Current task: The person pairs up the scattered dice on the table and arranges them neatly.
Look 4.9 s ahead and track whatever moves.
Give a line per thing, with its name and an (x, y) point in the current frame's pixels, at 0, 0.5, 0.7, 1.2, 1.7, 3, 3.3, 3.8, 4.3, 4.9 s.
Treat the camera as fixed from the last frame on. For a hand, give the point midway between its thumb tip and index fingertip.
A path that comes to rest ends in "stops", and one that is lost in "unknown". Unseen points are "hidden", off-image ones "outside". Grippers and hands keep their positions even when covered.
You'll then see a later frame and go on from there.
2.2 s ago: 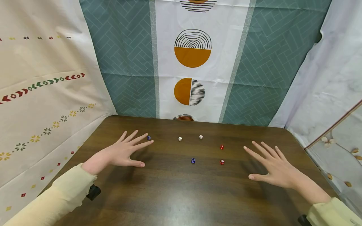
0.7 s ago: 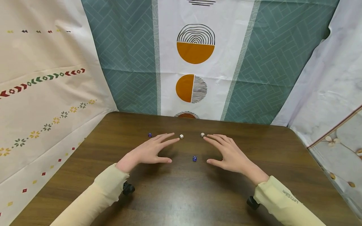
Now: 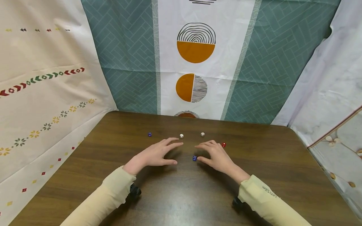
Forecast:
blue die: (195, 158) (195, 158) (194, 158) (196, 159) (199, 166) (200, 172) stops
left hand: (178, 154) (181, 156) (181, 157) (183, 159) (186, 163) (197, 173) stops
right hand: (194, 154) (193, 157) (192, 158) (194, 160) (197, 168) (199, 175) stops

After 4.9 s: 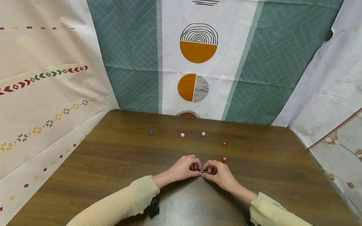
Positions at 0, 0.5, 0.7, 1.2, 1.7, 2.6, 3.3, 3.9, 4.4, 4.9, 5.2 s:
blue die: (151, 133) (151, 133) (151, 133) (151, 133) (151, 133) (153, 135) (165, 144) (179, 154) (188, 162) (192, 167) (193, 168)
left hand: (199, 173) (190, 164) (179, 153) (153, 128) (149, 133) (150, 136) (163, 146) (177, 156) (187, 164) (191, 169) (191, 170)

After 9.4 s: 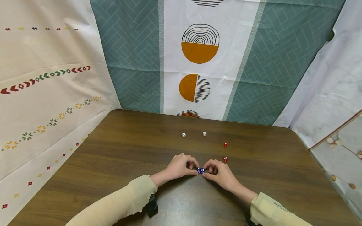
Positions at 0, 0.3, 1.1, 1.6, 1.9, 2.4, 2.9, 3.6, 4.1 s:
red die: (225, 159) (225, 159) (225, 159) (225, 159) (225, 160) (224, 159) (218, 160) (210, 161) (207, 161)
right hand: (201, 173) (201, 173) (211, 163) (224, 158) (225, 160) (223, 161) (217, 162) (209, 162) (206, 164)

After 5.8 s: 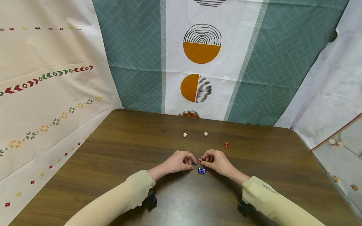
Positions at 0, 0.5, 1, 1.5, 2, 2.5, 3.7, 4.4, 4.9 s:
red die: (227, 145) (227, 145) (227, 145) (227, 145) (227, 145) hidden (226, 148) (215, 155) (207, 160)
right hand: (199, 162) (199, 162) (199, 162) (199, 162) (200, 161) (212, 144) (225, 148) (213, 156) (207, 161)

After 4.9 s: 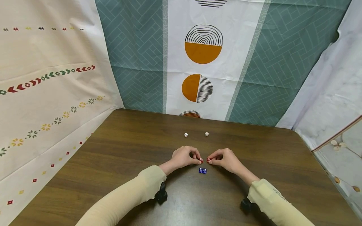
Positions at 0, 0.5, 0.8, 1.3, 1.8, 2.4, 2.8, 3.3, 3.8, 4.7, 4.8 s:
left hand: (199, 162) (199, 161) (199, 161) (200, 161) (200, 161) (199, 162) (199, 162) (200, 162) (200, 162) (184, 134) (184, 135)

